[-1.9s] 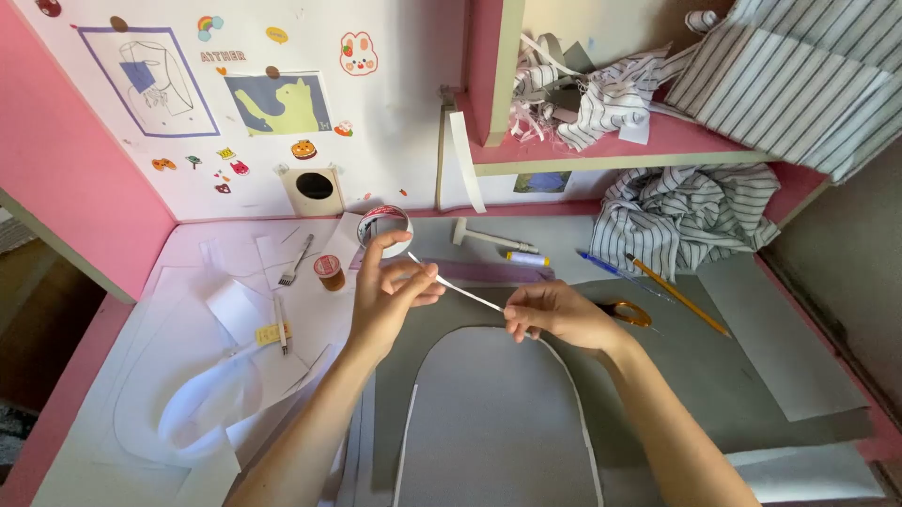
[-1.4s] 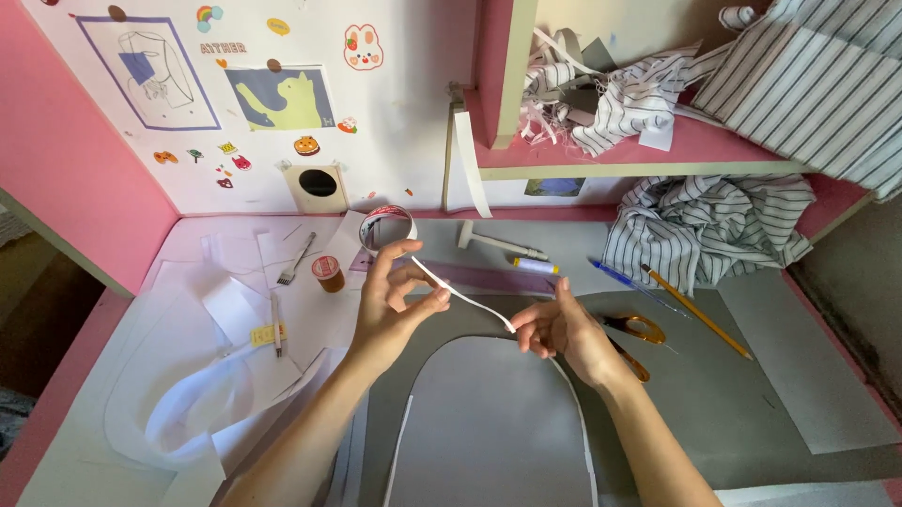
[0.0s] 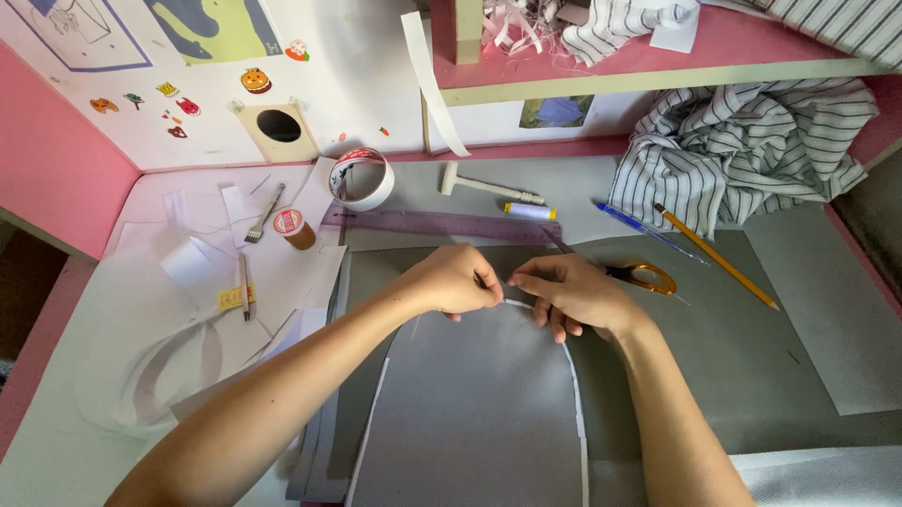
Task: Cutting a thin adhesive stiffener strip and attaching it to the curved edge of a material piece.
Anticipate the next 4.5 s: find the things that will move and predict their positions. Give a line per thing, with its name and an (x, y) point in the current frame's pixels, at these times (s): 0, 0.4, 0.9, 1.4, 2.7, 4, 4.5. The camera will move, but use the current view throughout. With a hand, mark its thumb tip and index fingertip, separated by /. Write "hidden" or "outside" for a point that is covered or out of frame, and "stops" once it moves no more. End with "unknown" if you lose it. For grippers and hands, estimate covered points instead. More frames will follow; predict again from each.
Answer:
thin white adhesive strip: (507, 301) (505, 301) (506, 301) (506, 301) (500, 299) (481, 291) (475, 290)
left hand: (494, 300)/(494, 301) (486, 287)/(487, 311) (491, 299)/(497, 297) (494, 299)/(496, 295) (492, 295)/(468, 273) (472, 291)/(460, 295) (469, 290)/(457, 291)
right hand: (515, 281)/(510, 284) (519, 279)/(512, 280) (514, 298)/(518, 297) (514, 298)/(518, 300) (507, 306)/(520, 301) (501, 297)/(506, 295) (492, 293)/(502, 294)

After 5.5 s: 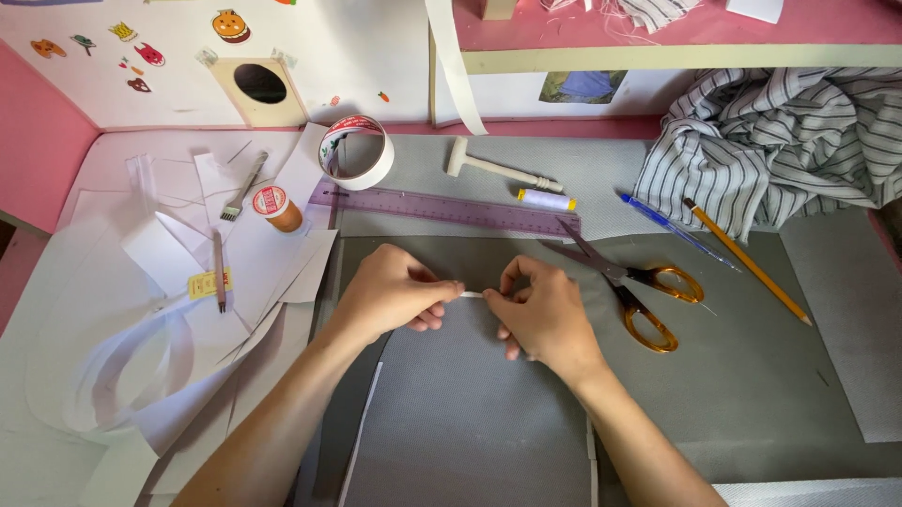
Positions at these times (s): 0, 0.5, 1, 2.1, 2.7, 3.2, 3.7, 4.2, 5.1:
thin white adhesive strip: (472, 294) (463, 295) (460, 291) (438, 291) (423, 297) stops
left hand: (458, 295)/(447, 300) (457, 294)/(447, 299) (453, 291)/(433, 298) (431, 295)/(420, 300) (411, 303)/(402, 314) (412, 307)/(403, 318) (411, 309)/(405, 317) (407, 312)/(394, 328) (412, 315)/(396, 332)
right hand: (488, 300)/(500, 304) (478, 294)/(493, 302) (471, 293)/(491, 302) (454, 321)/(446, 297) (453, 319)/(437, 296) (454, 321)/(431, 297) (457, 322)/(434, 299) (454, 324)/(427, 301) (438, 331)/(428, 310)

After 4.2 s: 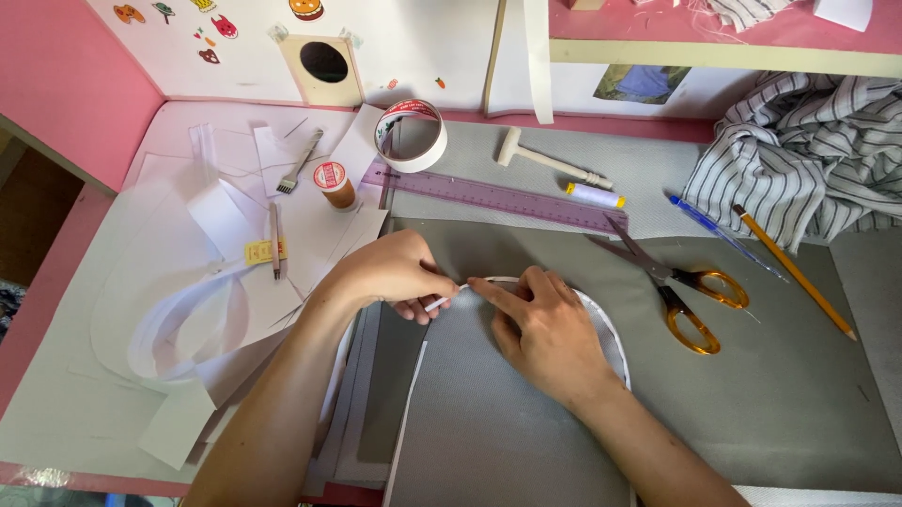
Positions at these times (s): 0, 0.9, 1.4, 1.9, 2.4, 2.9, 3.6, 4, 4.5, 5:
left hand: (459, 295)/(444, 309) (464, 298)/(446, 313) (462, 300)/(446, 314) (455, 298)/(440, 313) (453, 296)/(438, 310) (452, 295)/(439, 310) (446, 299)/(440, 312) (443, 300)/(438, 313) (433, 308)/(429, 316) (433, 311)/(431, 317)
right hand: (502, 310)/(477, 286) (488, 316)/(478, 295) (487, 314)/(477, 288) (486, 314)/(476, 283) (486, 312)/(476, 287) (488, 320)/(470, 292) (487, 319)/(468, 292) (487, 320)/(468, 293) (492, 320)/(463, 286) (493, 324)/(459, 293)

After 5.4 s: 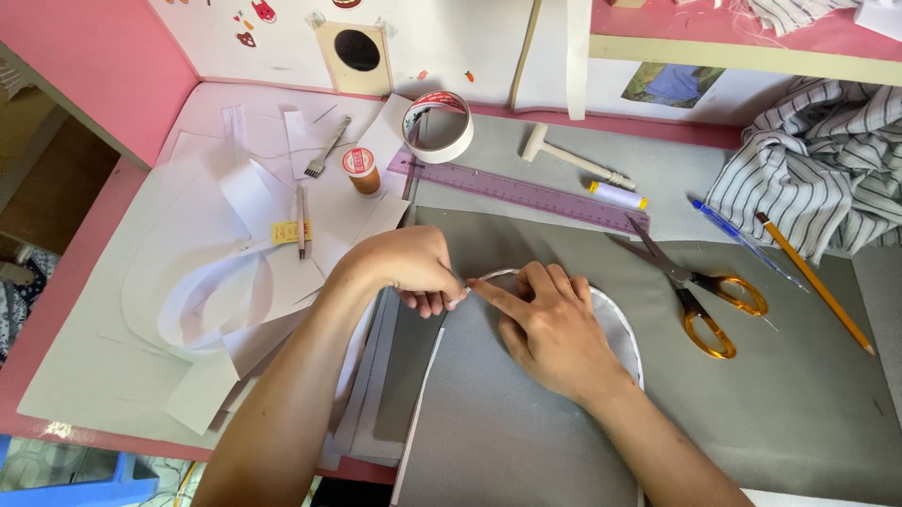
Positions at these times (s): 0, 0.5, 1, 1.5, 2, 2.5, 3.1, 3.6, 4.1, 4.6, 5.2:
thin white adhesive strip: (474, 283) (473, 284) (470, 285) (466, 287) (467, 287) (489, 278) (533, 278) (542, 285) (540, 287) (542, 287) (549, 277)
gray arch-shaped material piece: (526, 389) (526, 389) (526, 389) (526, 389) (526, 389) (526, 389) (542, 383) (544, 390) stops
left hand: (450, 303)/(447, 309) (449, 288)/(443, 301) (459, 268)/(454, 287) (460, 265)/(456, 284) (459, 262)/(457, 279) (474, 306)/(468, 301) (534, 278)/(535, 275) (537, 299)/(537, 284) (532, 298)/(532, 288) (532, 298)/(530, 290) (538, 287)/(543, 281)
right hand: (513, 318)/(479, 284) (489, 334)/(462, 292) (487, 333)/(457, 301) (487, 335)/(457, 304) (488, 338)/(456, 305) (498, 321)/(505, 248) (546, 293)/(545, 279) (544, 295)/(544, 288) (542, 296)/(539, 291) (541, 300)/(538, 294) (550, 284)/(544, 277)

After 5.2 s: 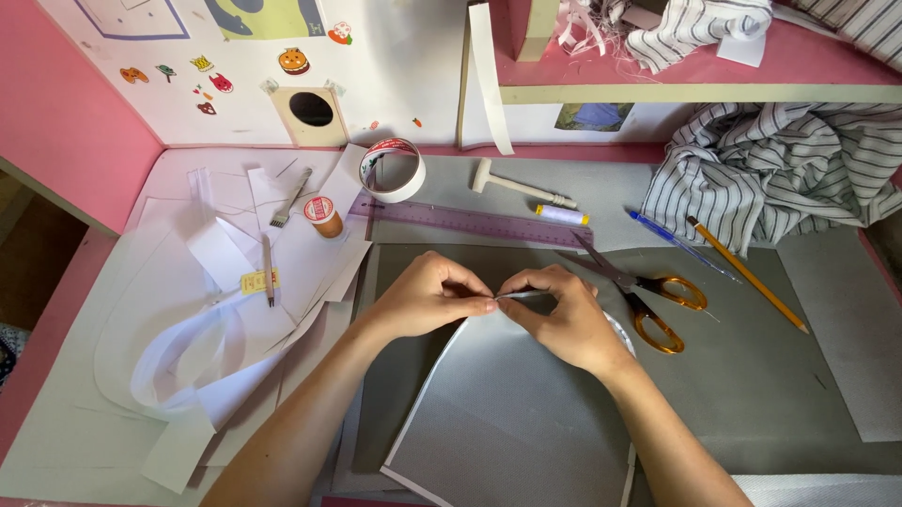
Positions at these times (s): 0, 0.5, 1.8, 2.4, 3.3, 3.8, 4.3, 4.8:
thin white adhesive strip: (499, 297) (501, 290) (483, 168) (455, 190) stops
gray arch-shaped material piece: (517, 406) (518, 399) (487, 298) (457, 304) stops
orange-handled scissors: (629, 286) (629, 286) (629, 286) (629, 286) (629, 286) (629, 286) (681, 320) (712, 343)
yellow pencil: (747, 275) (747, 275) (747, 275) (747, 275) (747, 275) (747, 275) (707, 275) (707, 303)
blue ballpoint pen: (684, 246) (684, 246) (684, 246) (684, 246) (684, 246) (684, 246) (665, 260) (653, 275)
left hand: (492, 307)/(497, 302) (484, 305)/(496, 293) (413, 206)/(417, 204) (376, 204)/(359, 178) (434, 238)/(423, 193) (439, 240)/(428, 197) (433, 234)/(422, 192) (429, 228)/(418, 188)
right hand: (503, 304)/(497, 298) (504, 294)/(502, 285) (571, 249)/(569, 241) (582, 243)/(577, 242) (583, 250)/(614, 193) (626, 302)/(683, 245) (672, 280)/(680, 244) (685, 306)/(644, 262)

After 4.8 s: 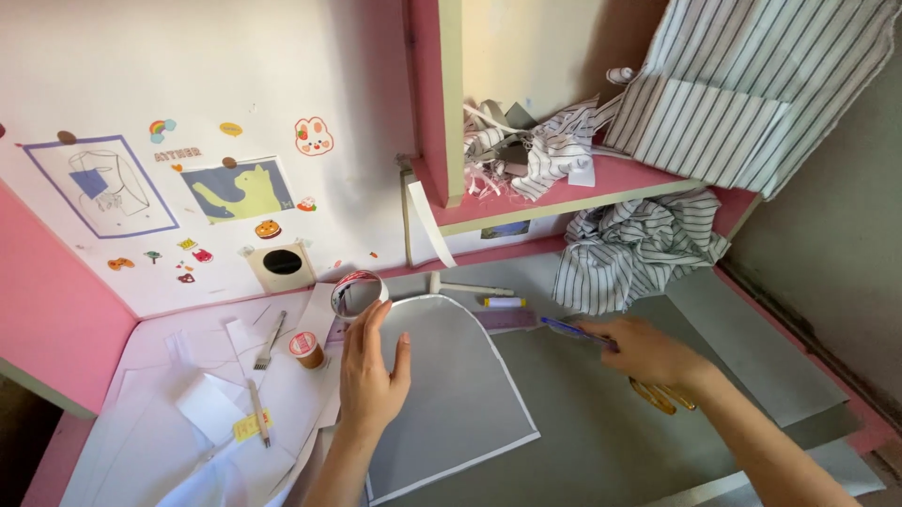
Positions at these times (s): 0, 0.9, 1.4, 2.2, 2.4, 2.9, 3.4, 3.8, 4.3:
orange-handled scissors: (644, 377) (257, 394) (248, 392) stops
yellow pencil: (627, 346) (241, 377) stops
blue ballpoint pen: (581, 334) (191, 367) (213, 373) stops
large white striped cloth: (637, 249) (637, 249) (637, 249) (691, 223) (704, 253) (663, 350) (637, 351) (620, 341) (602, 333)
left hand: (403, 335)/(389, 306) (390, 337)/(390, 315) (387, 341)/(388, 318) (428, 353)/(438, 335) (497, 359)/(497, 325) (538, 437)/(579, 430) (509, 395)/(541, 365) (622, 372)/(618, 335) (472, 292)/(464, 302)
right hand: (609, 351)/(572, 325) (218, 395)/(204, 367) (520, 301)/(510, 291) (760, 220)/(745, 244) (713, 294)/(701, 308) (683, 418)/(676, 420) (692, 421)/(675, 378) (627, 397)/(635, 350) (647, 429)/(648, 372)

